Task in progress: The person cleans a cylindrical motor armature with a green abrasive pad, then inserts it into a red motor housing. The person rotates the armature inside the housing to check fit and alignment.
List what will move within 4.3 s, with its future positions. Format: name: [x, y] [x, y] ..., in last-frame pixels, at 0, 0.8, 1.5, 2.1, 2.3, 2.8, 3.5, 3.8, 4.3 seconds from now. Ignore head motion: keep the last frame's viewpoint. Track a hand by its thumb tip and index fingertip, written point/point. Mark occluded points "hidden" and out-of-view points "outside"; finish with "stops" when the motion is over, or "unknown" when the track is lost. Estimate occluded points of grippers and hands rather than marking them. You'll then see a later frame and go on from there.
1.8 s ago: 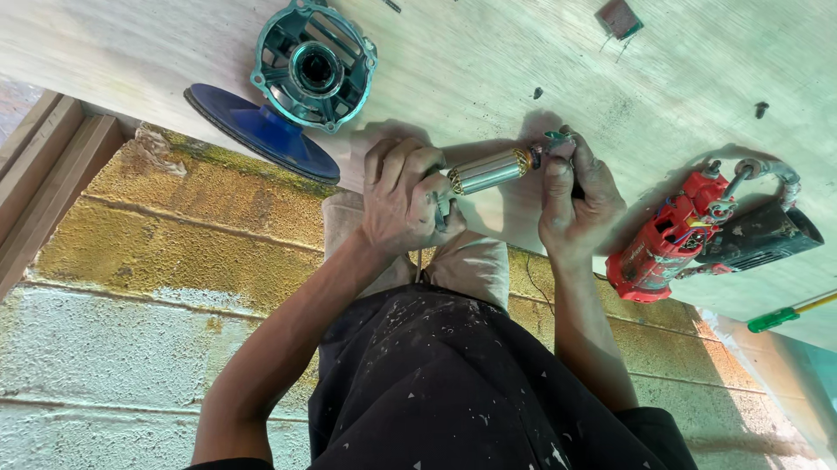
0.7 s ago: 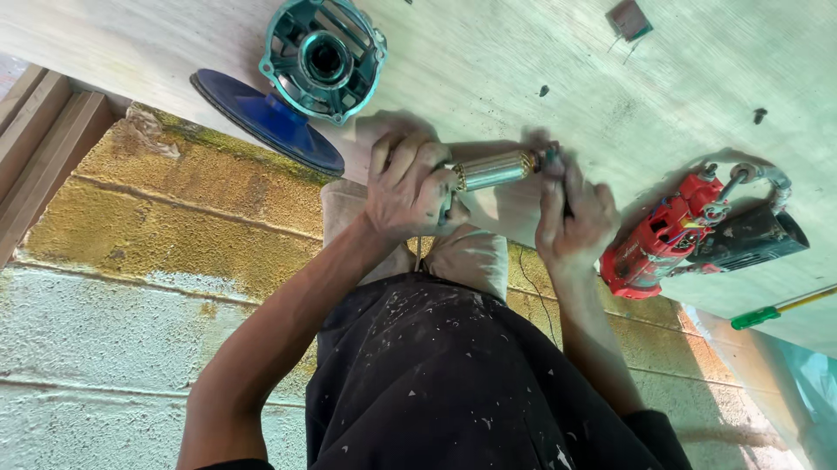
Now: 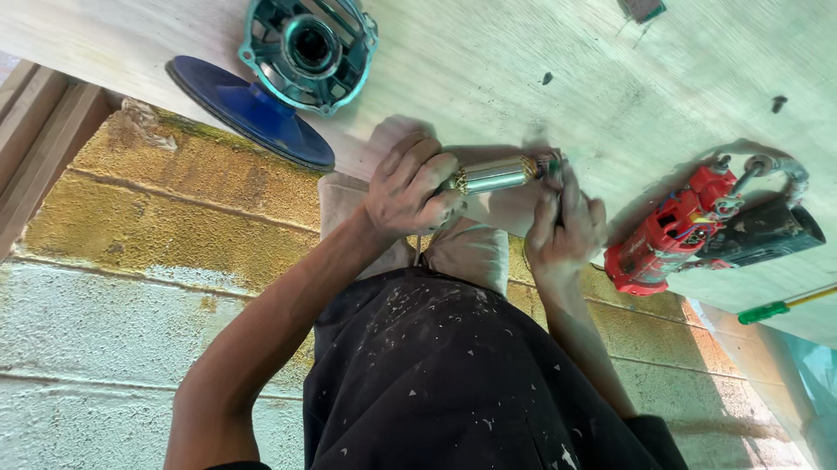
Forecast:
cylindrical motor armature: [494, 175] [494, 167] [491, 172] [489, 166] [491, 169] [498, 153] [496, 155] [494, 160] [491, 162]
rolled green abrasive pad: [555, 174] [558, 168] [560, 164] [588, 194] [582, 173] [585, 141] [581, 125] [575, 128] [560, 162]
left hand: [469, 196]/[453, 190] [456, 180]/[451, 166] [465, 188]/[452, 191] [454, 191]/[451, 167] [449, 174]/[453, 164] [461, 170]/[458, 150] [448, 160]/[454, 154] [453, 162]/[456, 156] [454, 183]/[456, 181]
right hand: [557, 175]/[576, 152] [556, 172]/[573, 150] [554, 183]/[565, 164] [579, 208]/[584, 182] [577, 183]/[576, 169] [581, 147]/[584, 129] [574, 142]/[581, 136] [573, 147]/[583, 129] [559, 166]/[570, 153]

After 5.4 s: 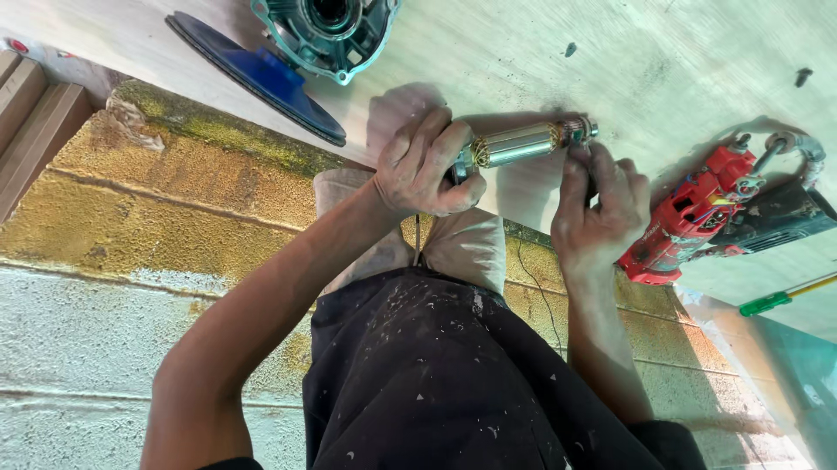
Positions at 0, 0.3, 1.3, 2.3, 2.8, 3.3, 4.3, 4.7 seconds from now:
cylindrical motor armature: [517, 144] [514, 144] [519, 138] [525, 114] [525, 101] [527, 102] [520, 102] [516, 96]
rolled green abrasive pad: [579, 148] [585, 107] [590, 137] [609, 81] [614, 133] [594, 98] [592, 70] [579, 93]
left hand: [480, 166]/[473, 174] [479, 166]/[473, 175] [480, 160]/[474, 164] [475, 141]/[473, 108] [476, 133]/[469, 101] [476, 131]/[469, 97] [475, 131]/[466, 100] [469, 127]/[460, 88]
right hand: [579, 141]/[592, 119] [589, 132]/[596, 115] [585, 135]/[602, 122] [603, 115]/[620, 97] [608, 139]/[629, 120] [599, 99]/[623, 69] [593, 92]/[616, 61] [571, 104]/[602, 84]

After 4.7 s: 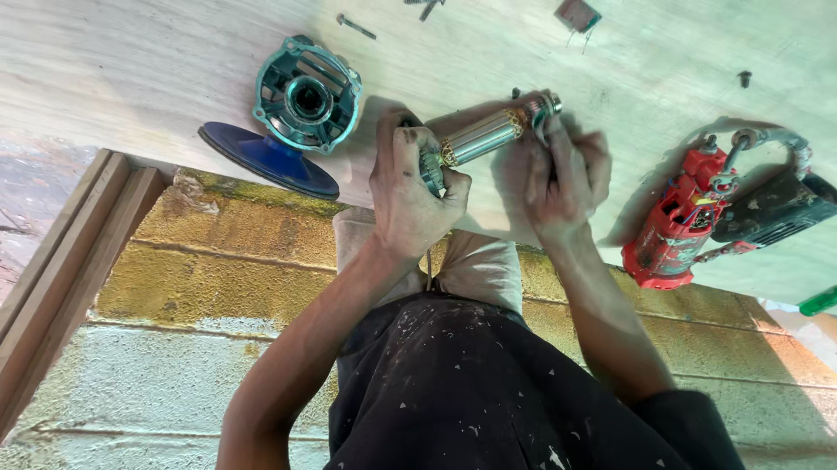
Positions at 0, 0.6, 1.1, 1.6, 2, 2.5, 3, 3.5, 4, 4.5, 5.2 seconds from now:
cylindrical motor armature: [479, 137] [481, 132] [485, 132] [483, 131] [483, 132] [479, 130] [479, 129] [479, 131] [490, 152] stops
rolled green abrasive pad: [541, 124] [547, 76] [552, 104] [548, 63] [549, 90] [555, 157] [547, 104] [543, 159] [561, 141] stops
left hand: [445, 167]/[427, 139] [448, 179]/[422, 130] [452, 170]/[426, 130] [452, 170]/[428, 127] [451, 170]/[427, 131] [448, 170]/[424, 129] [447, 169]/[420, 125] [450, 170]/[423, 123] [457, 176]/[453, 174] [470, 186]/[461, 181] [472, 179]/[468, 189]
right hand: [538, 134]/[558, 114] [547, 95]/[560, 68] [552, 128]/[563, 107] [549, 91]/[567, 60] [548, 97]/[562, 71] [557, 160]/[567, 145] [540, 119]/[567, 92] [544, 162]/[557, 145] [559, 152]/[572, 134] [569, 147]/[581, 132] [566, 152]/[579, 136]

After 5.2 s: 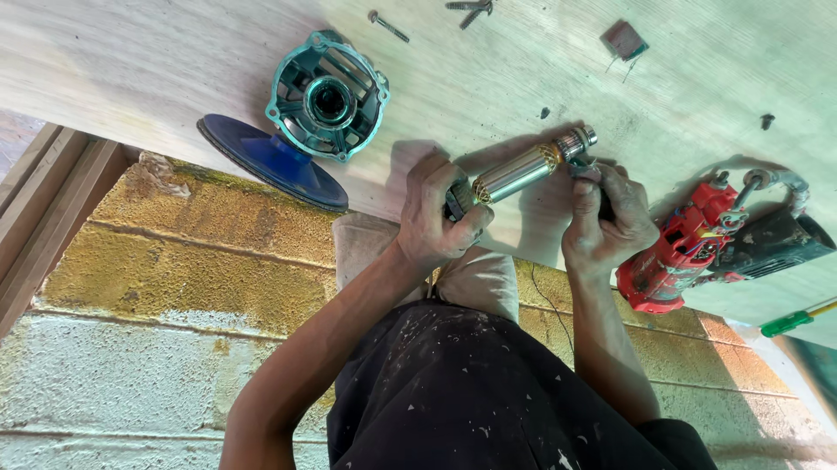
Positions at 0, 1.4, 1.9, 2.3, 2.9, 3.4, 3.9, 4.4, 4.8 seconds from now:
cylindrical motor armature: [513, 172] [517, 172] [513, 179] [521, 188] [522, 188] [523, 189] [526, 195] [528, 197] [531, 201]
rolled green abrasive pad: [585, 168] [588, 136] [628, 138] [613, 162] [588, 167] [588, 167] [576, 141] [586, 148] [612, 177]
left hand: [485, 196]/[484, 209] [483, 206]/[480, 208] [495, 226]/[460, 174] [493, 225]/[472, 193] [491, 222]/[480, 204] [500, 218]/[482, 210] [507, 223]/[490, 222] [506, 223]/[493, 225] [511, 226]/[496, 228]
right hand: [585, 179]/[598, 163] [585, 141]/[591, 122] [632, 154]/[636, 127] [611, 171]/[625, 156] [586, 177]/[601, 164] [593, 179]/[600, 165] [586, 159]/[590, 139] [596, 173]/[598, 155] [611, 190]/[619, 175]

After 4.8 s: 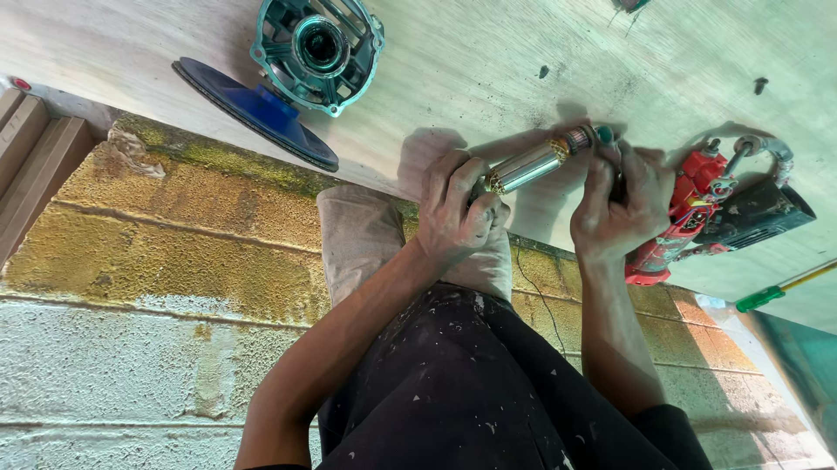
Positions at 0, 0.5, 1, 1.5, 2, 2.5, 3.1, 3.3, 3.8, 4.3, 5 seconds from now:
cylindrical motor armature: [526, 166] [527, 167] [526, 179] [532, 180] [534, 190] [527, 193] [527, 183] [525, 238] outside outside outside
rolled green abrasive pad: [605, 142] [615, 146] [602, 152] [591, 146] [592, 160] [586, 159] [665, 186] [666, 256] outside outside outside
left hand: [504, 193]/[490, 193] [497, 189]/[488, 196] [511, 229]/[495, 211] [502, 209]/[494, 198] [516, 211]/[505, 214] [507, 215]/[503, 220] [496, 207]/[488, 188] [485, 284]/[477, 240] outside outside outside
right hand: [605, 156]/[613, 139] [600, 164]/[606, 153] [599, 170]/[615, 152] [592, 161]/[605, 144] [593, 172]/[606, 152] [589, 171]/[599, 149] [649, 199]/[656, 189] [642, 262]/[670, 238] outside outside outside

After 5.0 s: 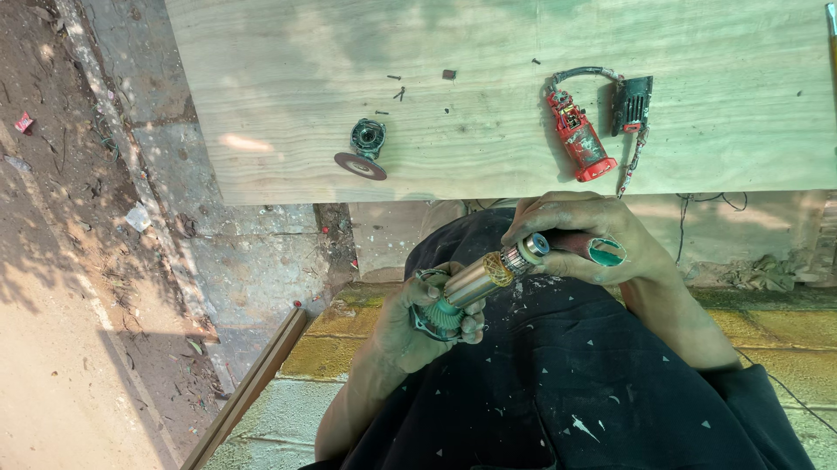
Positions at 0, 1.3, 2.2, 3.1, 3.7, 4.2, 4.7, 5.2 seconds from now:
cylindrical motor armature: [475, 282] [420, 268] [425, 284] [430, 274] [424, 273] [386, 250] [417, 243] [405, 224]
rolled green abrasive pad: [592, 248] [515, 213] [492, 241] [474, 237] [471, 235] [479, 228] [435, 169] [416, 188]
left hand: [435, 291]/[460, 280] [403, 305]/[385, 285] [423, 320]/[375, 295] [422, 320]/[362, 287] [416, 311]/[361, 271] [369, 298]/[356, 274] [410, 274]/[377, 268] [395, 257]/[374, 255]
right hand: [539, 274]/[520, 235] [502, 243]/[498, 193] [493, 253]/[501, 230] [483, 239]/[479, 231] [484, 231]/[473, 231] [479, 238]/[494, 220] [450, 187]/[449, 167] [424, 204]/[422, 182]

